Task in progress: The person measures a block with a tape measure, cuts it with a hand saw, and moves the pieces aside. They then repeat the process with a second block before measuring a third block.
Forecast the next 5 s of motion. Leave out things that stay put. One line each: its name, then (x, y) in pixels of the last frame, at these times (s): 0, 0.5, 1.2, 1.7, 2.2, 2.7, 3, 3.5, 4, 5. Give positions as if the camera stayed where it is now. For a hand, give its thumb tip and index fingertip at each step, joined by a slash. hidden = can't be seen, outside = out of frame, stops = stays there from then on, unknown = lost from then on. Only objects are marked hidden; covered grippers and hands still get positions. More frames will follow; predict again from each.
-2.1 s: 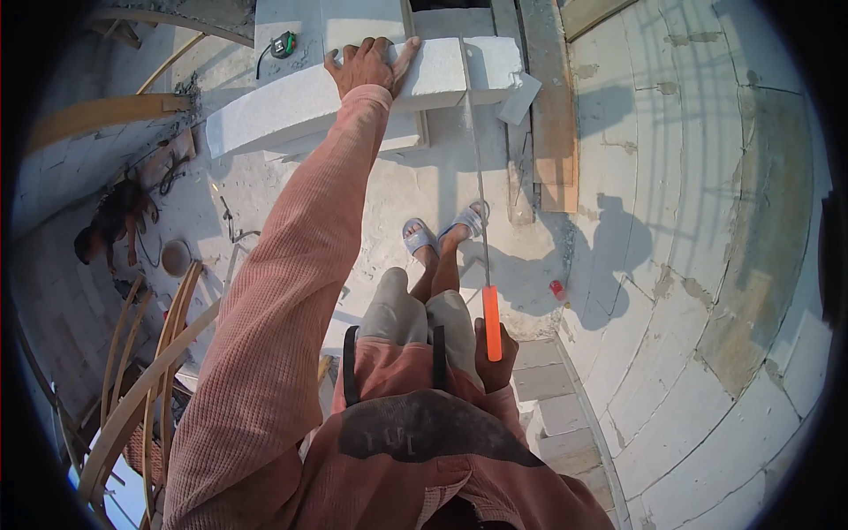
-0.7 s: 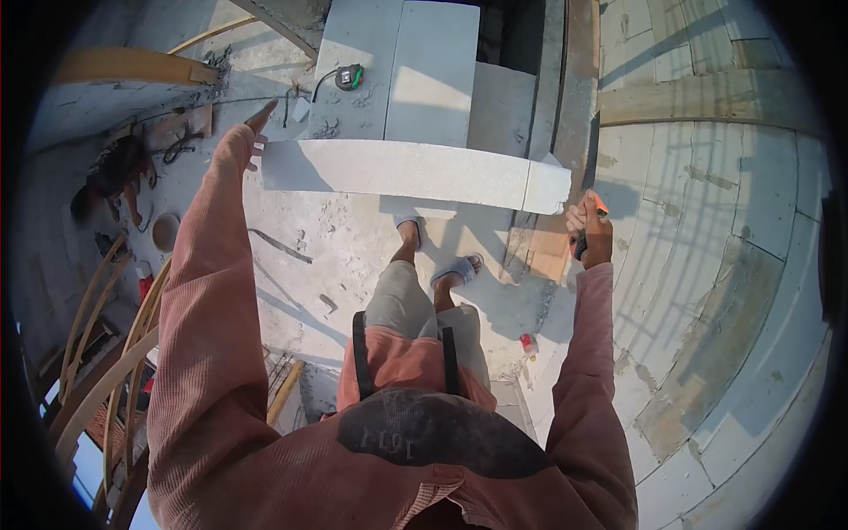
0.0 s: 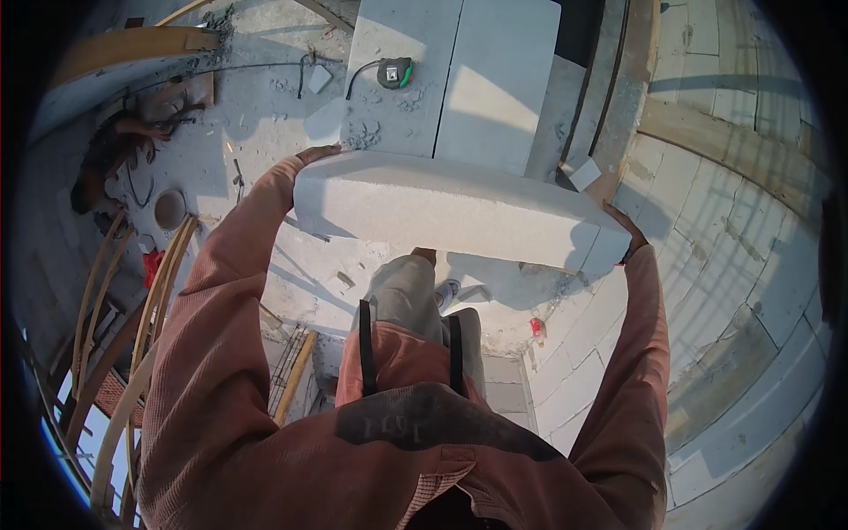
hand saw with orange handle: (590, 196) (566, 193) (617, 135) (611, 138) (610, 161) (638, 325) (587, 328) (537, 375) (543, 358) (536, 344)
long white concrete block: (457, 209) (453, 231) (464, 179) (456, 172) (454, 189) (452, 169) (452, 167) (458, 153) stops
left hand: (341, 143)/(350, 156) (334, 171)/(347, 185) (255, 118)/(295, 108) (244, 127)/(270, 109) (261, 148)/(272, 132) (511, 168)/(492, 137) (531, 183)/(494, 169) (531, 179)/(497, 164) (537, 181)/(499, 157) (540, 180)/(504, 153)
right hand: (607, 202)/(595, 211) (605, 230)/(582, 239) (640, 203)/(624, 191) (602, 177)/(600, 176) (612, 200)/(605, 197) (597, 373)/(623, 359) (555, 379)/(577, 358) (514, 428)/(532, 411) (514, 402)/(536, 383) (513, 386)/(531, 368)

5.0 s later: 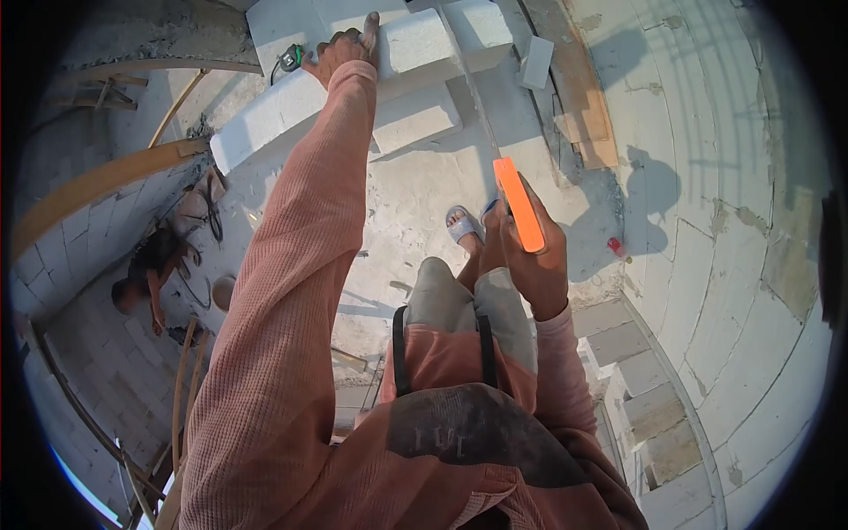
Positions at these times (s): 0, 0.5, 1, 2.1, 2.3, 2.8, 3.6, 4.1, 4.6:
hand saw with orange handle: (486, 132) (489, 130) (486, 127) (490, 147) (512, 210) (511, 213) (477, 101) outside outside
long white concrete block: (364, 73) (364, 73) (364, 73) (364, 73) (364, 73) (364, 73) (364, 73) (355, 83) (364, 104)
left hand: (376, 16)/(358, 32) (374, 20)/(358, 38) (377, 23)/(363, 40) (373, 16)/(355, 35) (377, 22)/(360, 40) (375, 23)/(362, 38) (373, 22)/(360, 39) (369, 21)/(358, 29) (206, 170)/(230, 160)
right hand: (513, 218)/(518, 176) (508, 226)/(517, 185) (506, 218)/(513, 176) (509, 248)/(519, 210) (530, 308)/(537, 274) (529, 315)/(537, 283) (498, 179)/(504, 145) (554, 84)/(581, 62) (508, 27)/(518, 22)

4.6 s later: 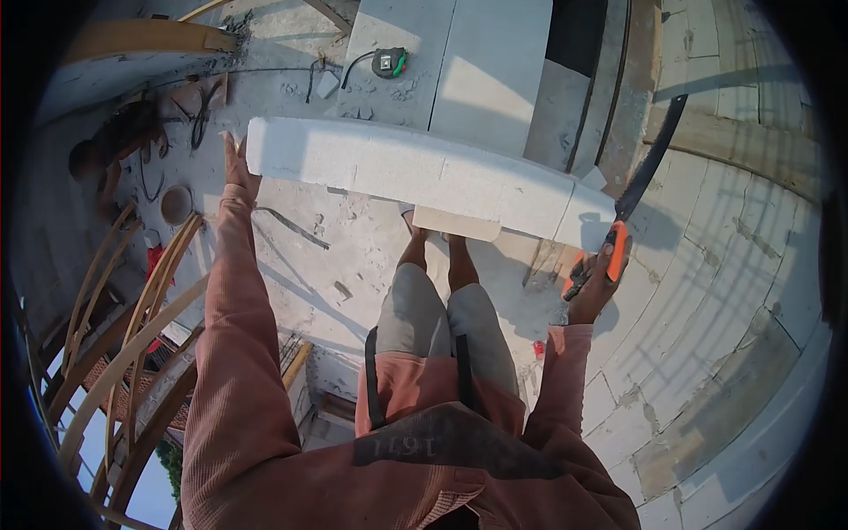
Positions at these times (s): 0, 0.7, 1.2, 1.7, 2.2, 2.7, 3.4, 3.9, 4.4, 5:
hand saw with orange handle: (636, 192) (634, 198) (618, 160) (636, 257) (542, 283) (509, 342) (514, 327) (501, 344) (503, 350) (512, 321)
long white concrete block: (431, 172) (426, 197) (429, 186) (441, 176) stops
left hand: (227, 134)/(258, 130) (256, 147)/(282, 147) (271, 141)/(292, 149) (404, 192)/(364, 137) (466, 173)/(432, 144) (483, 182)/(436, 141) (490, 195)/(436, 135) stops
right hand: (606, 249)/(615, 235) (615, 230)/(622, 224) (598, 173)/(608, 176) (578, 300)/(611, 288) (516, 334)/(538, 313) (482, 396)/(505, 377) (487, 390)/(511, 369) (477, 396)/(502, 376) (477, 411)/(502, 392) (483, 383)/(509, 362)

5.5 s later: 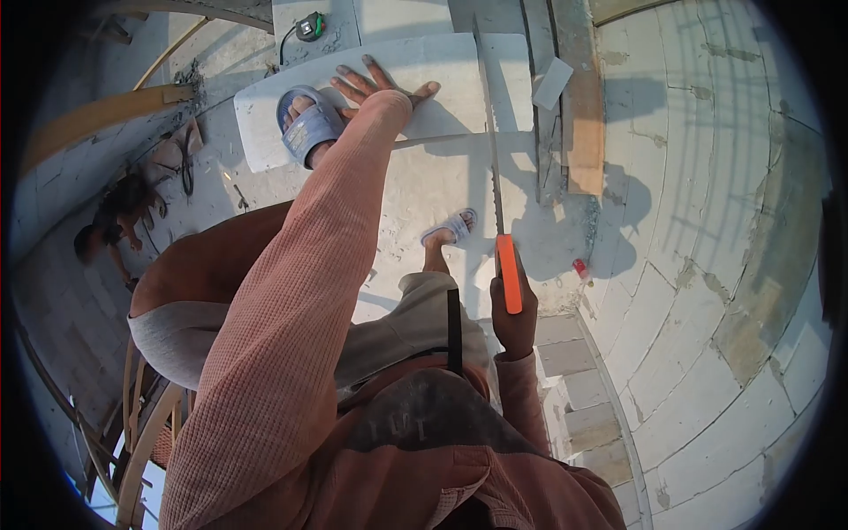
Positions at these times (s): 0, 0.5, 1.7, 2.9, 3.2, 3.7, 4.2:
hand saw with orange handle: (498, 199) (495, 207) (491, 140) (493, 217) (494, 148) (493, 157) (494, 157)
right hand: (499, 281)/(514, 245) (496, 297)/(510, 264) (493, 205)/(508, 173) (488, 296)/(501, 268) (497, 215)/(512, 183) (495, 227)/(509, 196) (495, 221)/(507, 192)

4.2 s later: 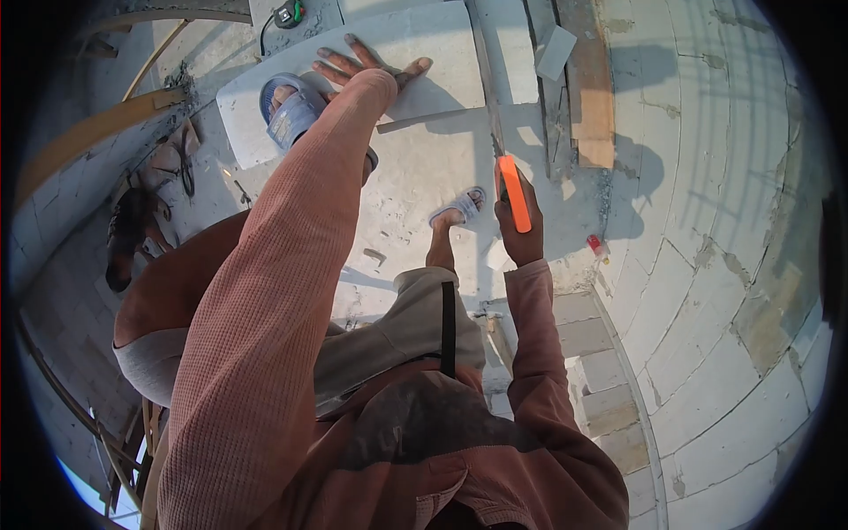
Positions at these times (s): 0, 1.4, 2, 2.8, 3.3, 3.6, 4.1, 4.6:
hand saw with orange handle: (497, 132) (495, 124) (494, 127) (501, 198) (501, 200) (494, 154) stops
right hand: (503, 203)/(514, 170) (502, 197)/(514, 158) (496, 187)/(508, 148) (506, 284)/(516, 255) (506, 284)/(519, 254) (498, 233)/(511, 204) (500, 230)/(512, 197) (495, 236)/(508, 207)

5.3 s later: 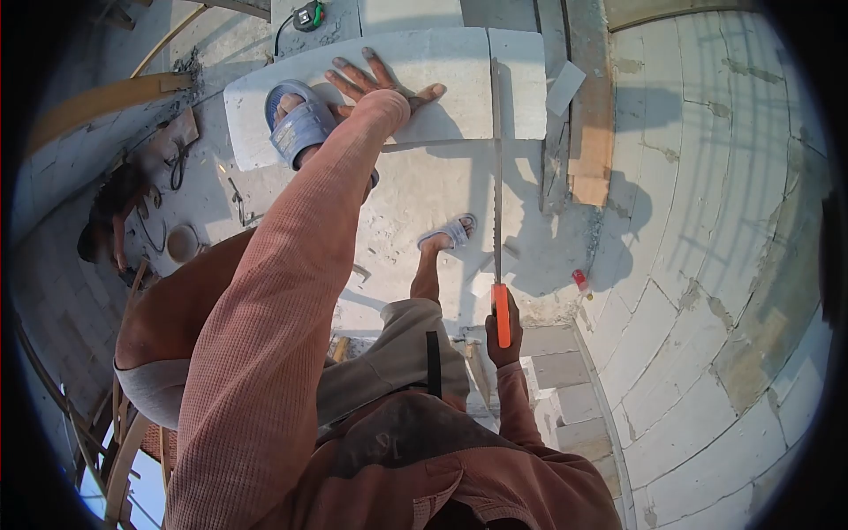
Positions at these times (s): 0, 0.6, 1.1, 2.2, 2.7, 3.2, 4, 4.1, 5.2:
hand saw with orange handle: (498, 232) (500, 164) (500, 171) (524, 215) (590, 188) (524, 157) (528, 165) (532, 182) (539, 297)
small white block offcut: hidden hidden hidden (521, 85) (521, 85) (499, 86) (496, 121) stops
left hand: (438, 91)/(367, 53) (441, 89)/(363, 49) (439, 90)/(363, 51) (439, 90)/(367, 53) outside (515, 17)/(502, 38) (521, 28)/(512, 56) (513, 35)/(495, 56) (224, 172)/(228, 179)
right hand: (493, 317)/(503, 292) (493, 257)/(507, 231) (492, 254)/(504, 233) (508, 318)/(534, 288) (550, 283)/(583, 259) (500, 240)/(527, 218) (498, 220)/(510, 212) (499, 235)/(514, 227) (514, 357)/(521, 343)

